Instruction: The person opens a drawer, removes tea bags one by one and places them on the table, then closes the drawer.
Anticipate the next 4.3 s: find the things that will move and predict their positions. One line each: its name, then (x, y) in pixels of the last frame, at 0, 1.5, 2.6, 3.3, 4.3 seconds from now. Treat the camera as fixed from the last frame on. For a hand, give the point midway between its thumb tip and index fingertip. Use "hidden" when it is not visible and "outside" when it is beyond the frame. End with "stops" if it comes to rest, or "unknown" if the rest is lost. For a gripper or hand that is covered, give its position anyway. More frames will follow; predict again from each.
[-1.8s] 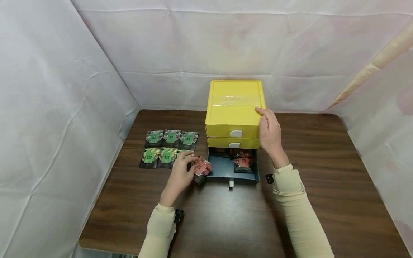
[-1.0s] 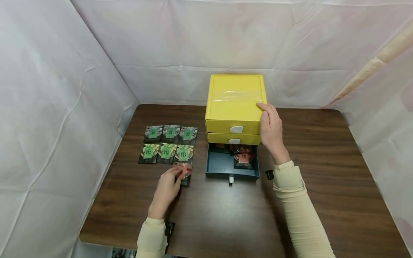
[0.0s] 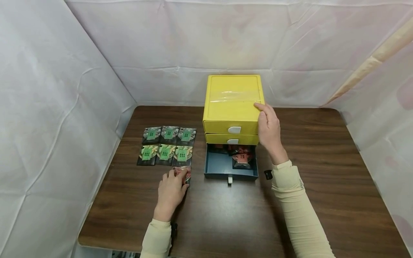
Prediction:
red tea bag: (184, 174) (180, 185) stops
red tea bag: (242, 161) (246, 161) hidden hidden (164, 175)
left hand: (186, 178) (242, 168) (242, 166) (243, 165) (165, 176)

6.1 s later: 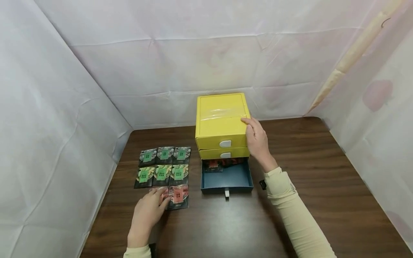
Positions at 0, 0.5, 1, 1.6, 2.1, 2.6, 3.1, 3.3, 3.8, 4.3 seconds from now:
red tea bag: (214, 166) (214, 166) (217, 168) hidden hidden hidden (220, 170) (221, 171) (216, 174) (180, 176)
left hand: (167, 196) (201, 177) (218, 175) (216, 172) (218, 169) (217, 171) (219, 175) (221, 175) (215, 179) (181, 181)

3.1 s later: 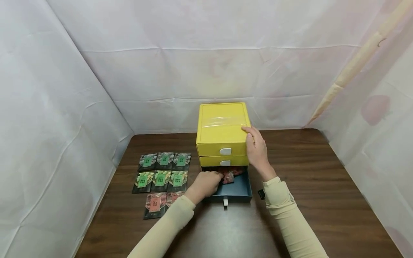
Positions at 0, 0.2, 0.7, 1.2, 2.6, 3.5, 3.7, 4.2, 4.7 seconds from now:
red tea bag: (219, 176) (220, 177) (216, 180) (180, 180) (137, 202) (134, 204) stops
left hand: (218, 182) (220, 182) (214, 185) (180, 186) (141, 207) (183, 186) (199, 182) (226, 184) (227, 178)

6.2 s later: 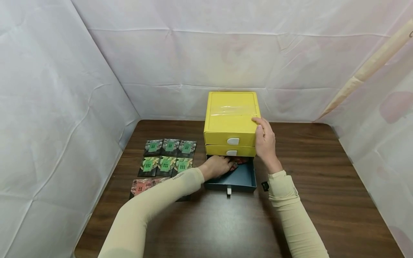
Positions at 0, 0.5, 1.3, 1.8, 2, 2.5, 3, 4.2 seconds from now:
red tea bag: (233, 166) (228, 164) (194, 189) (185, 204) (184, 210) (184, 217) hidden (179, 213)
left hand: (229, 166) (224, 166) (191, 189) (182, 206) (185, 212) (188, 217) (192, 214) (234, 164)

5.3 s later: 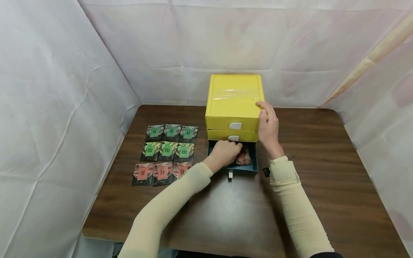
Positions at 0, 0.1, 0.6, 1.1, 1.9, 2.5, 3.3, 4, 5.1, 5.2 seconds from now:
red tea bag: (240, 148) (239, 149) (232, 152) (208, 160) (168, 183) (158, 192) (156, 192) stops
left hand: (236, 151) (237, 150) (231, 153) (206, 165) (170, 187) (158, 197) (174, 190) (231, 160) (240, 161) (239, 161)

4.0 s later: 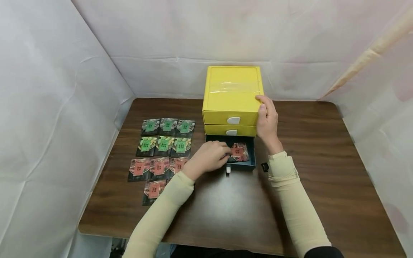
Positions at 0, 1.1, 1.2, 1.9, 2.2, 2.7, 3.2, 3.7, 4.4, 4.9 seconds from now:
red tea bag: (238, 152) (241, 153) (240, 152) (238, 148) (232, 146) (199, 137) (170, 144) (148, 171) (140, 190) (135, 193)
left hand: (230, 156) (238, 157) (237, 156) (236, 150) (227, 149) (196, 143) (167, 151) (146, 177) (143, 195) (138, 199)

